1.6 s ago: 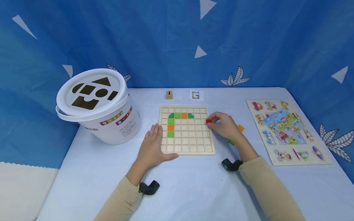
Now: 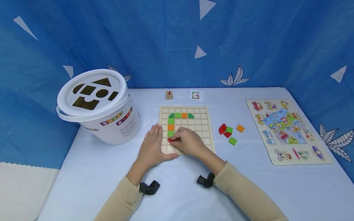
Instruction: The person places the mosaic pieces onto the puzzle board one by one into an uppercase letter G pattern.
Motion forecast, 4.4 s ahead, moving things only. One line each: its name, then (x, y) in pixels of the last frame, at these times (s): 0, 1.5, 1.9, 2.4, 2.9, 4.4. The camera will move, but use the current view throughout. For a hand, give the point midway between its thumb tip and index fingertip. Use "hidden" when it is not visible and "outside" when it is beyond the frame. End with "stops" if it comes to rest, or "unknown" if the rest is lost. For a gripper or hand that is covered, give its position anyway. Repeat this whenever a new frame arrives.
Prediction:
green square mosaic piece: (229, 129) (230, 129) (230, 127) (199, 131) (178, 140) (178, 141)
right hand: (169, 144) (230, 131) (231, 128) (200, 131) (178, 141) (233, 128)

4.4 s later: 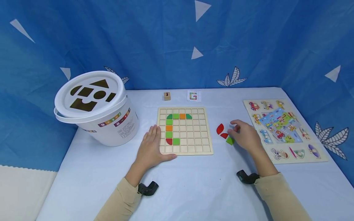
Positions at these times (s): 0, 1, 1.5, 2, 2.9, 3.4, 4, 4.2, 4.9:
orange square mosaic piece: hidden (230, 127) (200, 131) (184, 139) stops
right hand: (230, 128) (231, 127) (199, 133) (183, 141) (191, 138) (219, 131) stops

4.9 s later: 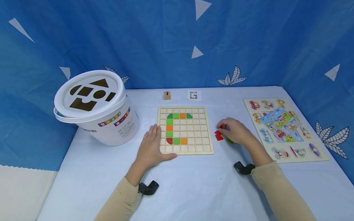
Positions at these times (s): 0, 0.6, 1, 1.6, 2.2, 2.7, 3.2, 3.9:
red quarter-circle mosaic piece: (218, 133) (220, 131) (221, 133) (223, 132) (224, 133) (219, 131) (196, 138) (191, 140)
right hand: (218, 131) (222, 135) (221, 135) (223, 134) (224, 135) (218, 133) (194, 140) (188, 143)

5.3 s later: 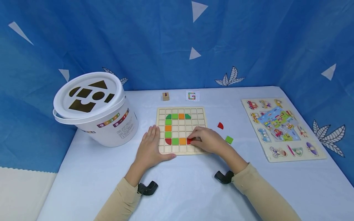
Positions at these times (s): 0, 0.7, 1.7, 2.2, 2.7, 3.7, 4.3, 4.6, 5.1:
green square mosaic piece: (229, 140) (228, 139) (210, 131) (193, 132) (189, 133) stops
red quarter-circle mosaic piece: (221, 126) (221, 126) hidden hidden hidden (221, 125) (220, 125) (218, 125) (200, 126)
right hand: (189, 143) (227, 140) (209, 133) (191, 133) (188, 135) (221, 126) (220, 128) (219, 126) (199, 126)

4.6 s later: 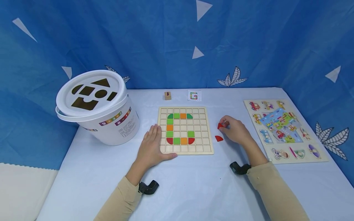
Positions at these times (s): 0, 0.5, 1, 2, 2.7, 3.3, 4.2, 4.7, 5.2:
red quarter-circle mosaic piece: (220, 126) (201, 126) (190, 127) (190, 128) (190, 128) (190, 128) hidden hidden hidden
red quarter-circle mosaic piece: (219, 138) (219, 138) (219, 138) (219, 138) (218, 137) (204, 129) (184, 127) stops
right hand: (221, 127) (201, 126) (189, 127) (215, 130) (218, 140) (203, 131) (182, 128) (181, 129) unknown

